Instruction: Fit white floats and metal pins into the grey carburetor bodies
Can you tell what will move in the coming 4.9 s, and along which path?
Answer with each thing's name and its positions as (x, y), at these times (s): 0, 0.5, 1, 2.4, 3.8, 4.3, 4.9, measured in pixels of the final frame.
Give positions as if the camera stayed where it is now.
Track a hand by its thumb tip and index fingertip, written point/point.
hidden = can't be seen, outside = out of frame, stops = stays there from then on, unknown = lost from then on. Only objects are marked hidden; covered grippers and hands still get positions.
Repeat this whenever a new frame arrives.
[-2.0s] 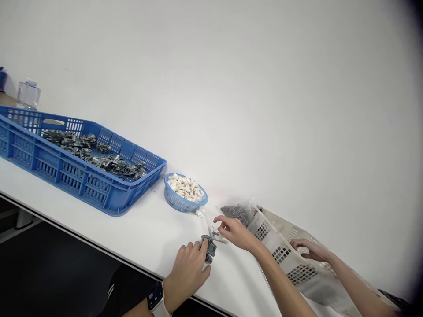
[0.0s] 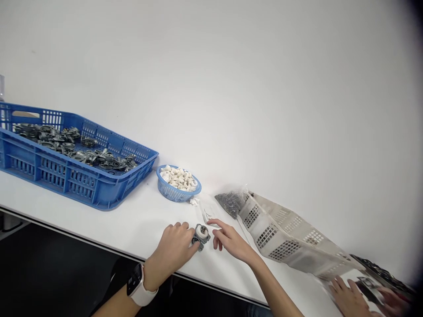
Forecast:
left hand: (195, 240)/(191, 240) (207, 262)/(202, 258) (202, 259)/(201, 252) (194, 258)/(195, 250) (197, 263)/(199, 253) (197, 264)/(197, 256) (198, 267)/(197, 257)
right hand: (215, 230)/(206, 225) (204, 237)/(196, 226) (207, 234)/(199, 225) (203, 228)/(202, 223) (203, 236)/(201, 226) (220, 215)/(218, 213) (212, 219)/(210, 220)

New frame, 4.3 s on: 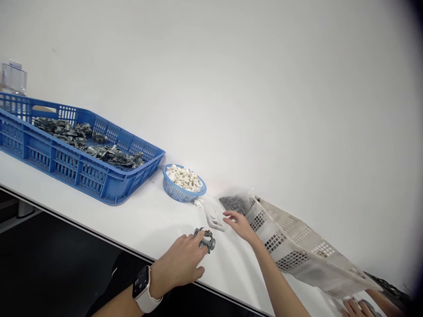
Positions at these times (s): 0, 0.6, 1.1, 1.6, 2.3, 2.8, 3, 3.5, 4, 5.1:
left hand: (200, 266)/(200, 258) (201, 269)/(200, 259) (202, 270)/(201, 258) (200, 270)/(200, 260) (200, 269)/(200, 260) (198, 260)/(201, 252) (199, 262)/(200, 254) (198, 262)/(200, 255) (198, 261)/(200, 255) (203, 253)/(216, 235)
right hand: (225, 217)/(223, 215) (216, 222)/(214, 222) (216, 225)/(214, 224) (219, 215)/(215, 214) (219, 218)/(216, 215) (215, 216)/(211, 212) (214, 220)/(211, 217) (216, 221)/(213, 217) (216, 218)/(216, 216) (217, 223)/(216, 219)

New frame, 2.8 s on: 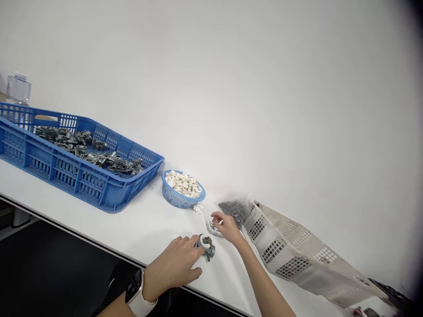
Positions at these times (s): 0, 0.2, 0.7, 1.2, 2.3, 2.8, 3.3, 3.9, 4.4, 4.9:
small metal pin: hidden hidden hidden (217, 224) (217, 223) (217, 225) (214, 235) (214, 236) stops
left hand: (197, 269)/(200, 260) (198, 270)/(200, 262) (198, 271)/(199, 263) (198, 270)/(200, 263) (203, 261)/(215, 242) (202, 262)/(215, 248) (201, 262)/(213, 249) (199, 270)/(215, 251) stops
right hand: (215, 222)/(211, 219) (214, 226)/(211, 223) (216, 228)/(213, 224) (216, 224)/(216, 222) (217, 230)/(216, 225) (216, 232)/(215, 228) (214, 233)/(214, 231) (215, 232)/(214, 231) (214, 233)/(215, 233) (216, 232)/(215, 236)

